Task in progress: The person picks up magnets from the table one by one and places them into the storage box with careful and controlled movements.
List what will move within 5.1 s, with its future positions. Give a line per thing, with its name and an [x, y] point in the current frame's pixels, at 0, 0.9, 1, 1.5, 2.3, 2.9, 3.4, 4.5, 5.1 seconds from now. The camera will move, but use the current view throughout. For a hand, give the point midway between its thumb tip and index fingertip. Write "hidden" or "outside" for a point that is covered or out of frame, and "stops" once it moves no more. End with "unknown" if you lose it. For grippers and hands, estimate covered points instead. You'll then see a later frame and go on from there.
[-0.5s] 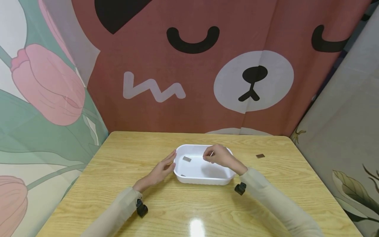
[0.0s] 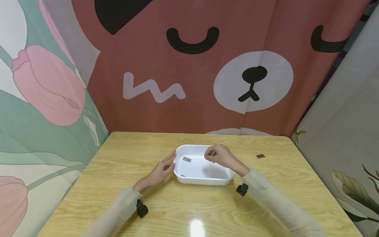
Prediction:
right hand: [206, 158] [209, 158] [209, 158] [211, 157] [215, 156] [218, 155] [222, 155] [232, 153] [236, 155]

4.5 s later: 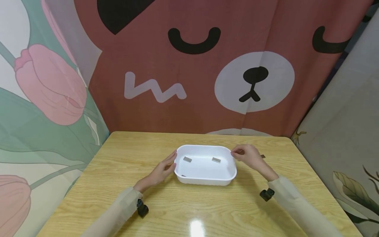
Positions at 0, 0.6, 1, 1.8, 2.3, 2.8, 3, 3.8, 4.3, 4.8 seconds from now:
right hand: [233, 154] [237, 155] [238, 155] [244, 157] [248, 157] [251, 157] [253, 157] [263, 158] [267, 158] [266, 156]

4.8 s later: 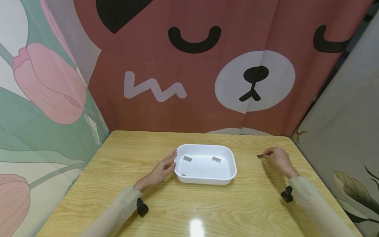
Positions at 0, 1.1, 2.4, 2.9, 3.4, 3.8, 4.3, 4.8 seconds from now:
right hand: [266, 156] [260, 158] [263, 163] stops

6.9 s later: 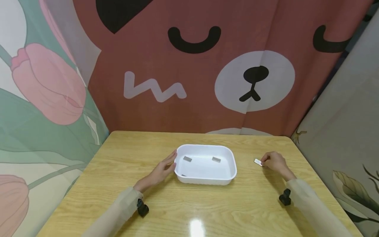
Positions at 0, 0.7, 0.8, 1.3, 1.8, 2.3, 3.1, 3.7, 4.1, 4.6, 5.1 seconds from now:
small rectangular metal magnet: [258, 162] [258, 162] [258, 162] [258, 161] [254, 162] [252, 159] [249, 155] [247, 154] [245, 153] [241, 152] [239, 152]
right hand: [264, 163] [263, 163] [263, 162] [263, 163] [260, 162] [258, 160] [255, 156] [252, 154] [250, 152] [247, 152] [244, 152]

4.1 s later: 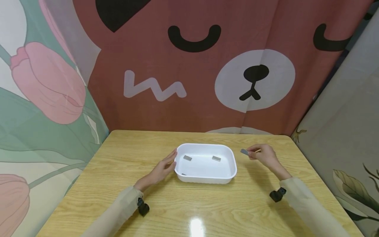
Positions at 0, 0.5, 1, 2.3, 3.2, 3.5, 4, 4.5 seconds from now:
small rectangular metal magnet: [245, 152] [241, 151] [239, 151] [230, 152] [221, 154] [217, 157] [211, 161] [208, 162]
right hand: [250, 151] [247, 151] [244, 151] [234, 152] [226, 155] [222, 157] [215, 160] [213, 161]

